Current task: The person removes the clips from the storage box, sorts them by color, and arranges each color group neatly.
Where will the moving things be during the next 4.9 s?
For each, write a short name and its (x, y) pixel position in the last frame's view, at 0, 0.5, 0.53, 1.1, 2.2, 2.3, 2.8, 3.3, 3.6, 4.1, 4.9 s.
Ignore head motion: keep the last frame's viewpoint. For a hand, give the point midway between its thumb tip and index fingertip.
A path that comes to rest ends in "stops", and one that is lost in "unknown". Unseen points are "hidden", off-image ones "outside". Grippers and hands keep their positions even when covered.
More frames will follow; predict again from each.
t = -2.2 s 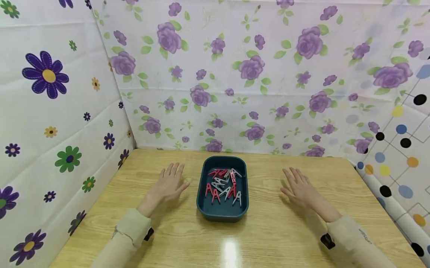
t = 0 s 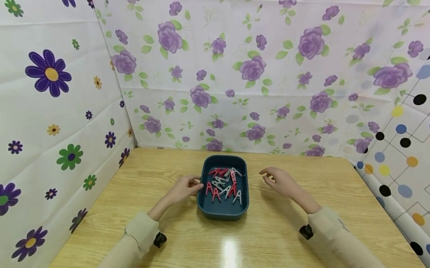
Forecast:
red clothespin: (232, 191) (232, 191) (232, 191) (232, 191) (232, 191) (232, 191) (231, 191) (229, 189) (228, 190) (227, 190) (226, 183)
right hand: (257, 174) (251, 175) (250, 175) (242, 178) (230, 190) (230, 190) (231, 191) (229, 191) (230, 194) (228, 194) (225, 184)

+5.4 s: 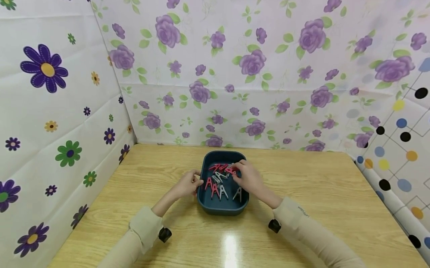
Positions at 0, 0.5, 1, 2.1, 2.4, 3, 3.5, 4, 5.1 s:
red clothespin: (230, 171) (238, 165) (248, 162) (260, 164) (262, 166) (264, 170) (265, 169) hidden hidden
right hand: (229, 171) (236, 166) (244, 163) (256, 166) (258, 168) (260, 173) (260, 171) (260, 161) (243, 159)

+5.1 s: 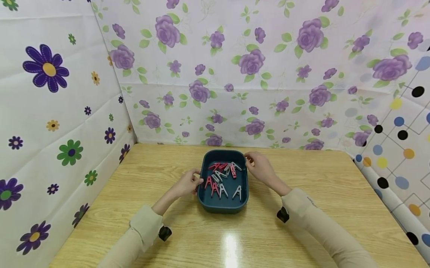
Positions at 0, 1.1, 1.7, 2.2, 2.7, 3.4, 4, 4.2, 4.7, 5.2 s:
right hand: (242, 157) (229, 164) (229, 167) (230, 173) (231, 175) (231, 176) (229, 173) (228, 172) (229, 168) (232, 165)

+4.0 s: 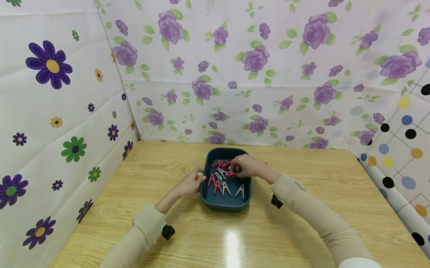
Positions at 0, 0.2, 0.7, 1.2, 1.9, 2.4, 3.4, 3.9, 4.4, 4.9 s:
red clothespin: (231, 173) (230, 172) (231, 167) (235, 161) (249, 152) (258, 152) (274, 161) (276, 165) stops
right hand: (231, 171) (231, 170) (232, 166) (235, 163) (248, 155) (257, 156) (272, 167) (273, 170) stops

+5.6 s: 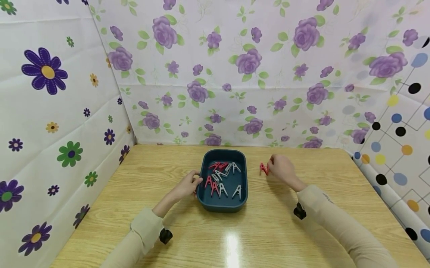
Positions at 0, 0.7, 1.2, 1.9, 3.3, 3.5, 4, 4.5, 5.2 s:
right hand: (266, 163) (256, 157) (247, 157) (238, 163) (219, 183) (216, 186) (214, 190) (211, 189) (218, 186)

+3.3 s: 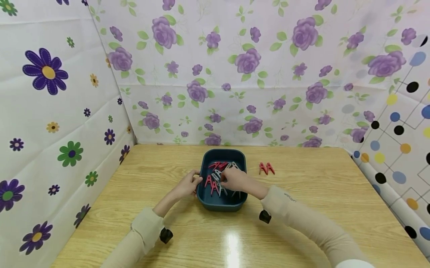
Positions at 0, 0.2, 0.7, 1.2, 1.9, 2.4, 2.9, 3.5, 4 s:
red clothespin: (214, 188) (214, 188) (214, 188) (214, 187) (217, 182) (217, 175) (220, 167) (226, 163) (230, 161)
right hand: (219, 182) (215, 185) (214, 189) (211, 188) (218, 186) (220, 178) (222, 169) (227, 164) (231, 162)

